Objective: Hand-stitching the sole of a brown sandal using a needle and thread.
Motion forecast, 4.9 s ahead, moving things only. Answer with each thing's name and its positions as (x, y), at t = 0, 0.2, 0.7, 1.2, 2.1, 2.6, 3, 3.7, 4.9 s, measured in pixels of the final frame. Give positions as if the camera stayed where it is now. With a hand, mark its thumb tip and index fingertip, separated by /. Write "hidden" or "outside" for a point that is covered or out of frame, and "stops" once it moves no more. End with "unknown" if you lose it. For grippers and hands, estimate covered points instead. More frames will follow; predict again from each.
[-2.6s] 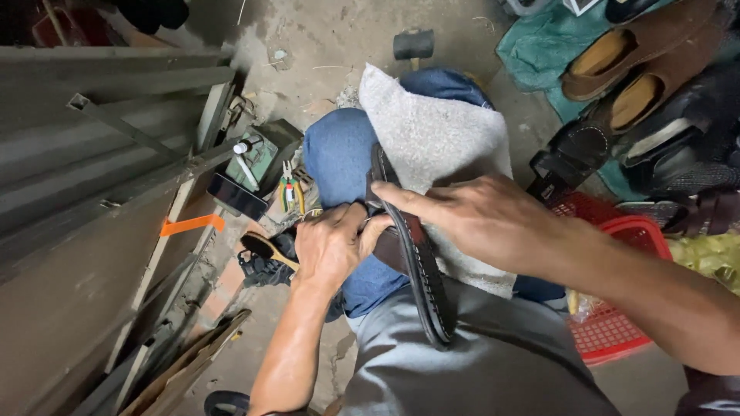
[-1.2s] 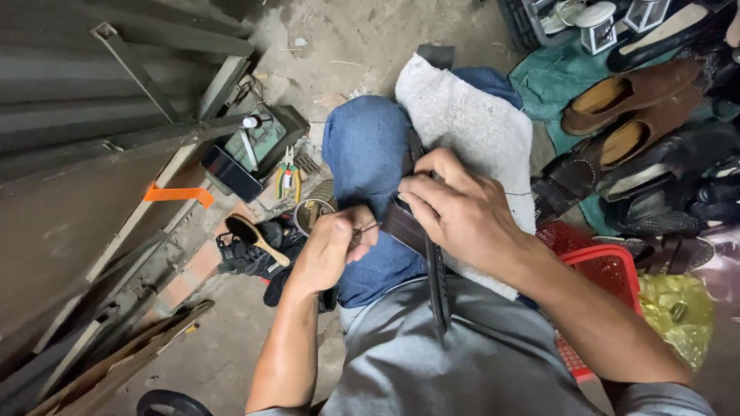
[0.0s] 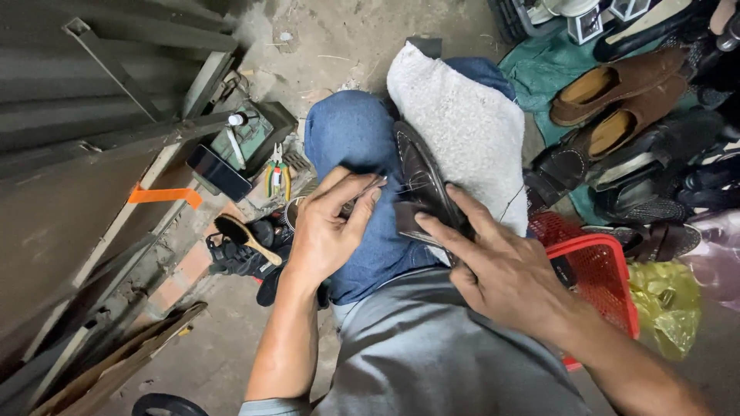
dark brown sandal: (437, 214) (436, 216) (436, 217) (432, 218) (433, 214) (426, 217) (426, 217) (426, 217) (458, 196)
stitching awl needle: (372, 185) (381, 190) (409, 215) (399, 224) (385, 188) (256, 234) (371, 201) (391, 234) (423, 189)
dark sewing thread: (391, 185) (395, 188) (512, 204) (375, 196) (397, 181) (464, 183) (398, 209) (450, 221) (342, 193)
left hand: (373, 196)/(377, 180) (376, 200)/(380, 181) (397, 218)/(404, 221) (403, 230)/(387, 239) (383, 207)/(382, 198) (275, 243)/(277, 247) (360, 215)/(363, 178) (378, 235)/(398, 214) (408, 222)/(416, 190)
right hand: (462, 268)/(426, 219) (461, 262)/(428, 224) (451, 265)/(423, 224) (451, 264)/(419, 223) (445, 259)/(424, 207) (538, 193)/(533, 206) (558, 246)/(550, 249) (477, 240)/(504, 265) (498, 241)/(463, 214)

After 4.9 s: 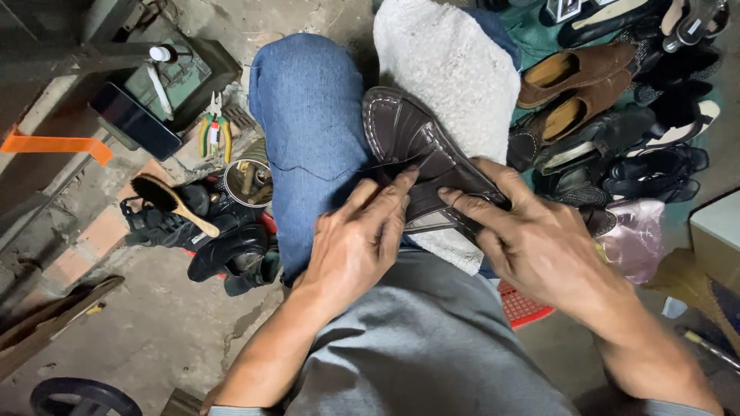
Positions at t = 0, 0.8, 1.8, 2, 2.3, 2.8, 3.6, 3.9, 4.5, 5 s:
dark brown sandal: (451, 179) (466, 191) (459, 233) (454, 231) (418, 235) (416, 222) (405, 226) (419, 224) (405, 217) (404, 221)
stitching awl needle: (416, 169) (416, 154) (423, 171) (430, 171) (407, 187) (410, 179) (366, 196) (332, 197) (335, 199) (355, 186)
dark sewing thread: (330, 176) (330, 176) (436, 198) (450, 201) (467, 205) (446, 182) hidden hidden (444, 247) (366, 183)
left hand: (396, 207)/(408, 169) (384, 199)/(406, 161) (395, 196)/(424, 174) (403, 194)/(423, 170) (394, 194)/(394, 189) (402, 184)/(385, 183) (387, 205)/(347, 190) (366, 203)/(315, 198) (336, 207)/(313, 220) (345, 191)/(327, 217)
right hand: (488, 230)/(454, 198) (488, 300)/(533, 203) (444, 268)/(469, 229) (446, 270)/(457, 233) (515, 233)/(501, 198) (461, 240)/(459, 232) (460, 208)/(397, 163) (445, 205)/(396, 174) (475, 253)/(466, 250) (391, 193)/(388, 182)

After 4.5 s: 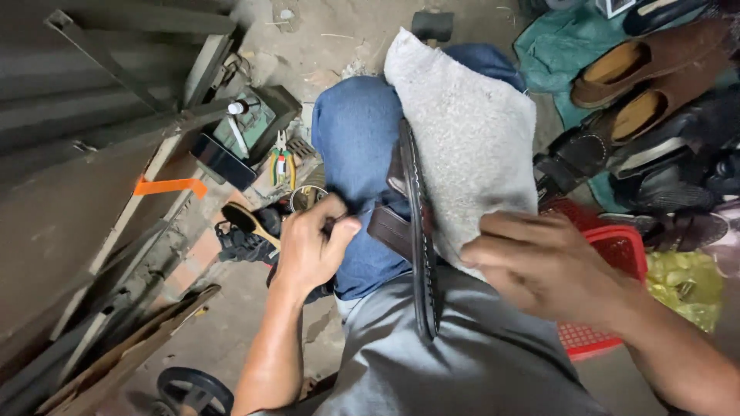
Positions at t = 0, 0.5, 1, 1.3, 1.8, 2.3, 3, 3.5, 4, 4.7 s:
dark brown sandal: (414, 229) (414, 232) (422, 233) (434, 220) (439, 214) (445, 212) (443, 214) (432, 216) stops
stitching awl needle: (358, 213) (373, 201) (377, 207) (384, 196) (403, 215) (416, 216) (396, 194) (250, 225) (393, 196) (388, 199)
dark sewing thread: (451, 257) (385, 197) (397, 198) (390, 195) (380, 191) hidden hidden (490, 187) (476, 186) (474, 206)
left hand: (359, 220)/(340, 231) (361, 206)/(352, 229) (387, 212)/(391, 200) (391, 207)/(391, 210) (410, 227)/(396, 232) (399, 211)/(409, 194) (401, 210)/(400, 202) (261, 222)/(255, 222) (375, 217)/(387, 196) (372, 217)/(386, 205)
right hand: (485, 263)/(472, 261) (399, 207)/(396, 197) (408, 205)/(411, 194) (430, 295)/(440, 200) (477, 271)/(443, 224) (465, 262)/(434, 226) (459, 259)/(437, 200) (598, 195)/(621, 217) (497, 190)/(512, 170) (535, 215)/(531, 232)

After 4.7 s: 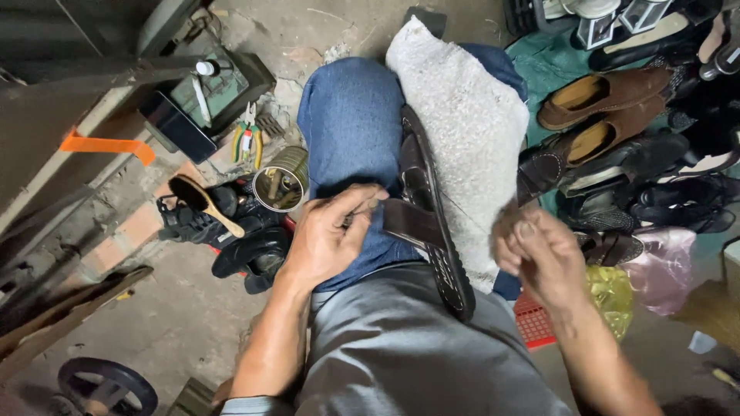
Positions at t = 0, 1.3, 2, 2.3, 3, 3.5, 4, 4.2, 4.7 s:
dark brown sandal: (430, 213) (475, 207) (511, 204) (509, 202) (499, 202) (505, 200) (512, 199) stops
stitching awl needle: (387, 193) (415, 229) (405, 181) (414, 174) (436, 194) (408, 179) (426, 175) (428, 173) (431, 171)
dark sewing thread: (468, 208) (499, 197) stops
left hand: (367, 210)/(386, 199) (381, 266)/(392, 238) (376, 212)/(392, 187) (396, 206)/(403, 175) (399, 235)/(412, 211) (383, 208)/(393, 185) (412, 197)/(422, 176) stops
right hand: (522, 221)/(516, 237) (553, 251)/(534, 196) (583, 231)/(556, 180) (573, 229)/(556, 176) (563, 236)/(552, 175) (579, 223)/(566, 166) (580, 222)/(565, 168) stops

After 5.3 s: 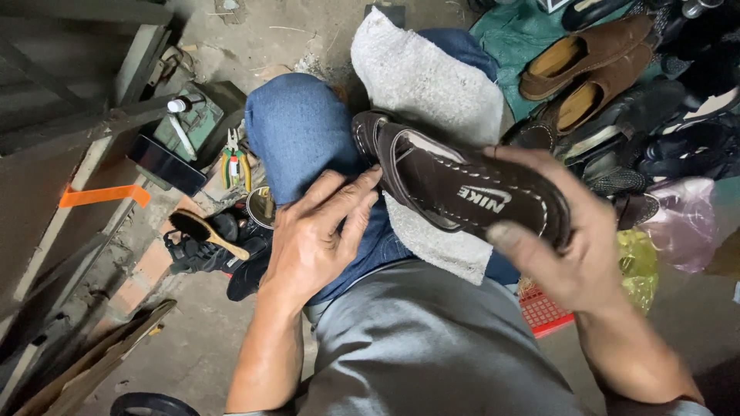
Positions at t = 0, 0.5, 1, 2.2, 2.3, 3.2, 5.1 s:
dark brown sandal: (457, 185) (438, 195) (441, 204) (395, 234) (393, 235) (404, 215) (384, 214)
stitching awl needle: (379, 170) (393, 168) (436, 151) (401, 197) (400, 200) (414, 182) (401, 182)
dark sewing thread: (468, 182) (468, 182) (468, 182) (490, 200) (488, 201) (426, 177) hidden
left hand: (368, 199)/(376, 172) (369, 185)/(387, 162) (398, 194)/(393, 200) (375, 239)/(371, 216) (370, 226)/(372, 222) (390, 222)/(384, 194) (376, 224)/(370, 208)
right hand: (492, 238)/(491, 159) (453, 260)/(457, 181) (450, 276)/(455, 186) (421, 229)/(414, 184) (416, 230)/(411, 221) (473, 216)/(460, 194) unknown

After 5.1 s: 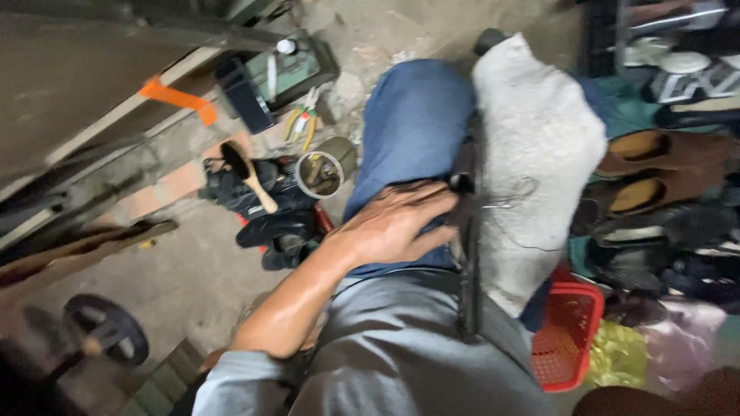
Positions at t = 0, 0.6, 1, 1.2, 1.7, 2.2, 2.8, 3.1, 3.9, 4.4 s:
dark brown sandal: (468, 225) (461, 229) (462, 227) (463, 228) (463, 227) (471, 223) (464, 220) (464, 220) (463, 219) (488, 211)
stitching awl needle: (493, 205) (475, 211) (479, 208) (478, 210) (480, 208) (487, 205) (450, 208) (397, 214) (396, 186) (433, 189)
dark sewing thread: hidden (517, 204) (495, 200) (488, 193) (519, 195) (511, 201) hidden hidden (420, 184) (445, 188)
left hand: (450, 232)/(450, 215) (432, 232)/(436, 219) (434, 231)/(439, 215) (434, 231)/(434, 218) (434, 230)/(439, 214) (443, 226)/(449, 207) (410, 222)/(409, 200) (411, 218)/(395, 206) (392, 196)/(374, 206) (423, 194)/(395, 207)

